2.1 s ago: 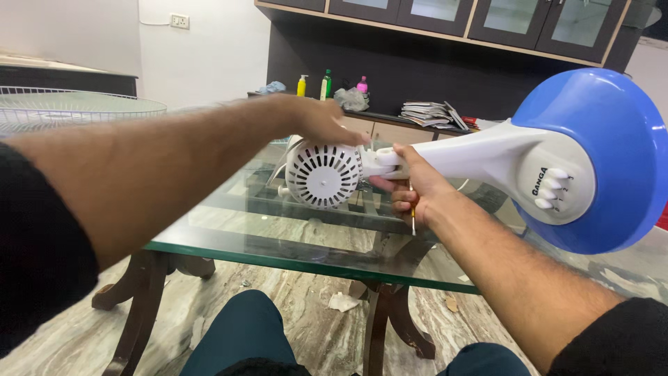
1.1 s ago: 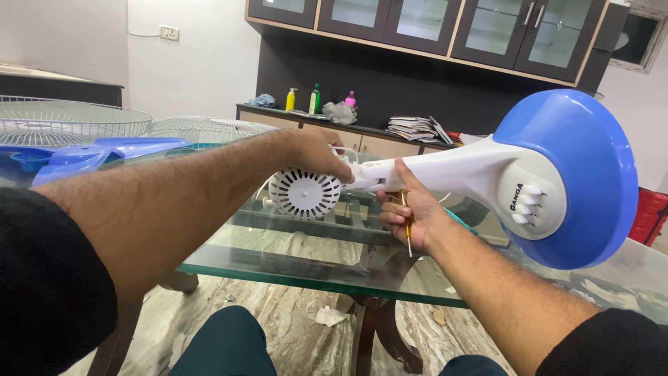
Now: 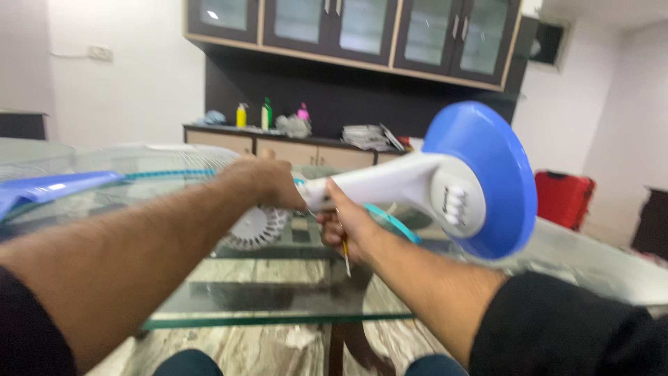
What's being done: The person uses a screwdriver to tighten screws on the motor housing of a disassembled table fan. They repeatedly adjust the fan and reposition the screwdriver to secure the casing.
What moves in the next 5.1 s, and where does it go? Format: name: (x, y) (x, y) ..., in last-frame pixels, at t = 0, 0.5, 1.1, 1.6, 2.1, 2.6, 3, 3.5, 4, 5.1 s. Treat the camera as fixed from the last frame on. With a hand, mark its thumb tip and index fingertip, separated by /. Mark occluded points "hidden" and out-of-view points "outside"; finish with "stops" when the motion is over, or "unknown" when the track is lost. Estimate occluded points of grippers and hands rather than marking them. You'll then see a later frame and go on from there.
yellow-handled screwdriver: (344, 248) (349, 236) stops

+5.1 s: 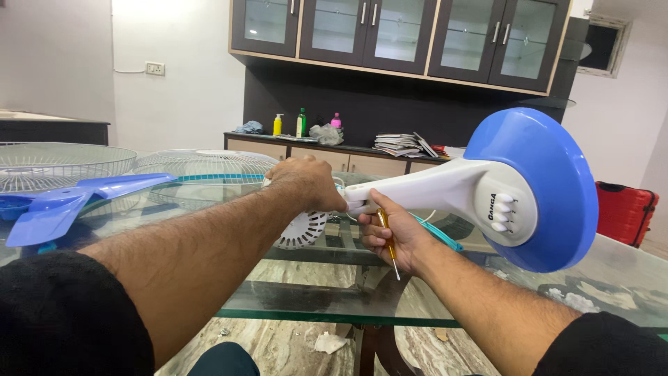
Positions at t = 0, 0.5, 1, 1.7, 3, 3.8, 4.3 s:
yellow-handled screwdriver: (389, 243) (389, 243) (390, 244) (388, 243) (390, 245) (363, 156) (364, 155)
left hand: (340, 211)/(316, 189) (340, 211)/(317, 193) (341, 211)/(317, 189) (340, 210)/(317, 190) (342, 211)/(318, 186) (343, 212)/(320, 192) (351, 218)/(350, 194)
right hand: (374, 191)/(363, 214) (375, 191)/(365, 212) (375, 191)/(364, 212) (374, 191)/(363, 213) (356, 210)/(354, 227) (354, 127)/(356, 135) (359, 141)/(360, 132)

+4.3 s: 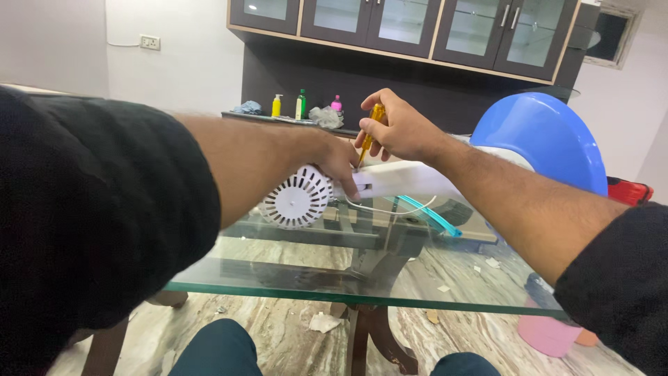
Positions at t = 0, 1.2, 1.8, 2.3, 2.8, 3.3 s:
white table fan body with blue base: (446, 178) (443, 164) (443, 164) (442, 164) (434, 169) (431, 173)
yellow-handled screwdriver: (368, 137) (362, 132) (359, 131) (358, 133) (349, 139) (343, 133)
left hand: (352, 201)/(352, 177) (350, 197)/(345, 172) (349, 199)/(345, 174) (349, 198)/(343, 174) (345, 202)/(337, 184) (346, 200)/(330, 182)
right hand: (364, 122)/(365, 113) (359, 120)/(362, 120) (355, 115)/(357, 117) (355, 119)/(358, 119) (345, 120)/(342, 123) (332, 120)/(343, 126)

